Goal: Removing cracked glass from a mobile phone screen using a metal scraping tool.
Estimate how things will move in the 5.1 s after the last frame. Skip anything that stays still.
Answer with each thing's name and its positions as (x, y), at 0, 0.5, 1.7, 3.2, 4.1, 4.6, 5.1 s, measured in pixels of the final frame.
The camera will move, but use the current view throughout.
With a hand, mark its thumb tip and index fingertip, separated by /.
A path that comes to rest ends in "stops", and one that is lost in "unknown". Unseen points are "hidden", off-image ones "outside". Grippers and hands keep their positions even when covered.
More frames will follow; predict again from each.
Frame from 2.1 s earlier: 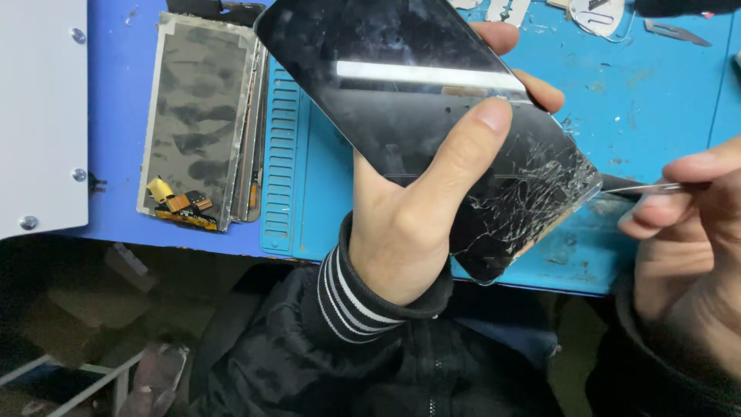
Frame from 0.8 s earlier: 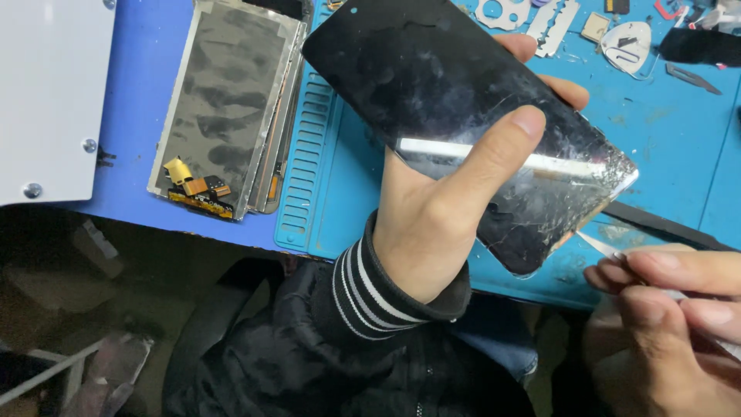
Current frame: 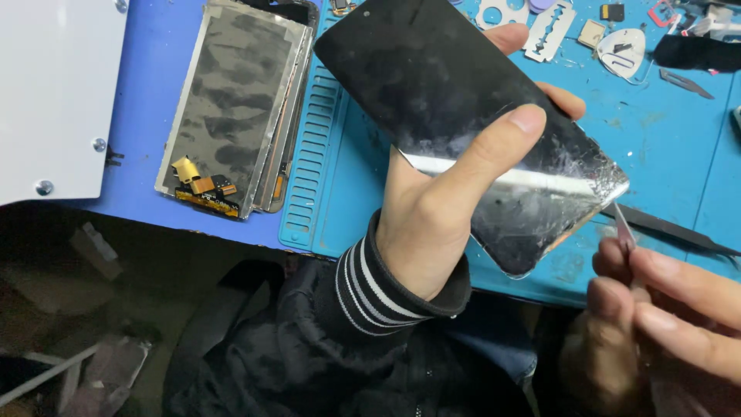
cracked black phone screen: (470, 125) (463, 119) (452, 109) (439, 102) stops
metal scalpel: (637, 284) (615, 289) (717, 233) (616, 309) (609, 311) (613, 309) (618, 316)
left hand: (528, 130)/(520, 35) (544, 133)/(527, 27) (529, 121)/(504, 11) (561, 137)/(494, 15) (551, 139)/(489, 18) (555, 138)/(490, 15) (563, 144)/(502, 20)
right hand: (608, 289)/(663, 304) (593, 290)/(636, 315) (660, 197)/(688, 195) (597, 328)/(623, 301) (575, 332)/(604, 293) (579, 328)/(618, 294) (633, 330)/(600, 290)

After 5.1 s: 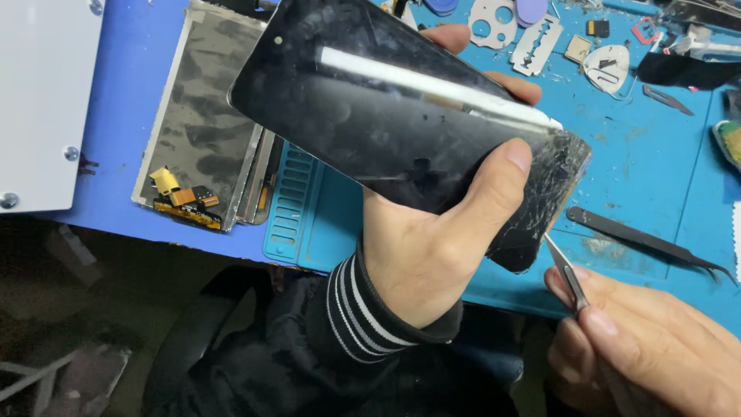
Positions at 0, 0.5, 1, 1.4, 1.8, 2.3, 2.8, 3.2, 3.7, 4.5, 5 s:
cracked black phone screen: (408, 119) (414, 122) (412, 125) (414, 127) (419, 127) (424, 122) (423, 140) (437, 136) (436, 136) (424, 111) (428, 124)
metal scalpel: (591, 324) (600, 326) (599, 325) (603, 323) (603, 323) (600, 322) (530, 277) (539, 279) (548, 281) (610, 314) (616, 326)
left hand: (524, 160)/(463, 45) (524, 160)/(467, 48) (524, 160)/(472, 54) (525, 162)/(471, 57) (525, 165)/(475, 61) (533, 160)/(481, 43) (513, 161)/(457, 55) (526, 156)/(476, 49) (530, 157)/(478, 46) (532, 154)/(478, 41) (529, 154)/(492, 49)
right hand: (604, 337)/(573, 299) (579, 337)/(603, 312) (613, 328)/(563, 298) (614, 322)/(563, 288) (611, 322)/(562, 291) (605, 326)/(567, 295) (547, 287)/(540, 265) (529, 303)/(539, 279) (536, 294)/(546, 281) (620, 315)/(573, 281) (613, 339)/(607, 302)

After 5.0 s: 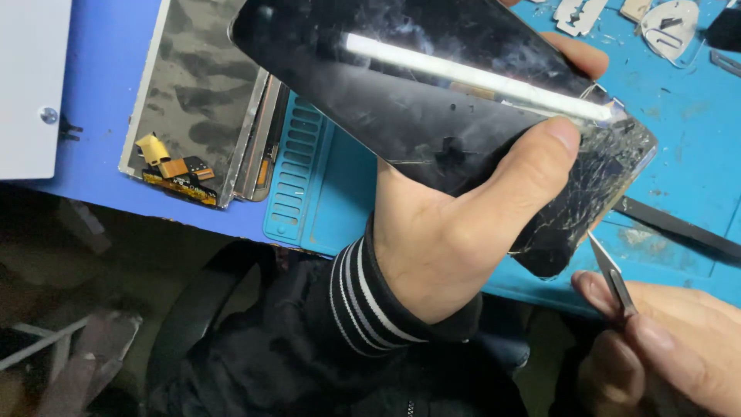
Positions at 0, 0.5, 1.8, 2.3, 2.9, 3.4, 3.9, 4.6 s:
metal scalpel: (633, 327) (643, 325) (636, 331) (629, 328) (627, 323) (635, 322) (636, 318) (681, 316)
left hand: (559, 141)/(524, 11) (566, 147)/(533, 21) (568, 150)/(566, 76) (576, 155)/(585, 99) (570, 152)/(569, 81) (572, 152)/(536, 20) (574, 152)/(527, 24) (564, 155)/(550, 62)
right hand: (628, 340)/(626, 302) (652, 322)/(584, 275) (644, 330)/(588, 286) (637, 322)/(585, 285) (639, 323)/(591, 291) (646, 321)/(594, 286) (646, 324)/(600, 274) (673, 348)/(700, 306)

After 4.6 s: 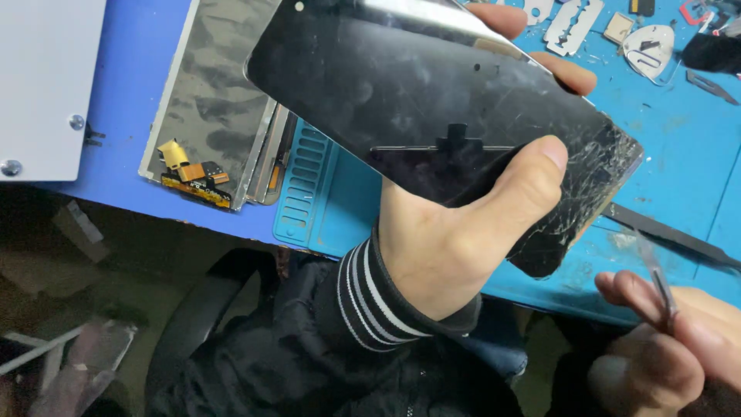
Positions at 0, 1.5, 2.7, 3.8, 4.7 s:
cracked black phone screen: (442, 114) (444, 116) (452, 127) (437, 130) (444, 124)
metal scalpel: (671, 322) (627, 311) (625, 309) (651, 309) (629, 314)
left hand: (555, 167)/(541, 82) (566, 158)/(519, 47) (574, 164)/(525, 49) (558, 170)/(528, 72) (562, 175)/(546, 102)
right hand: (664, 353)/(689, 312) (623, 329)/(638, 288) (633, 291)/(577, 299) (665, 300)/(611, 268) (619, 326)/(623, 293)

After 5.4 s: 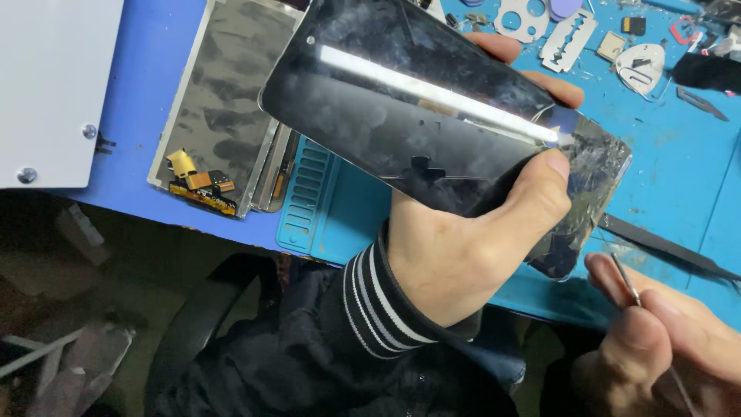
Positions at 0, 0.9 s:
metal scalpel: (644, 315) (614, 310)
left hand: (550, 191)/(568, 168) (555, 168)/(546, 88)
right hand: (647, 314)/(619, 284) (589, 318)/(633, 304)

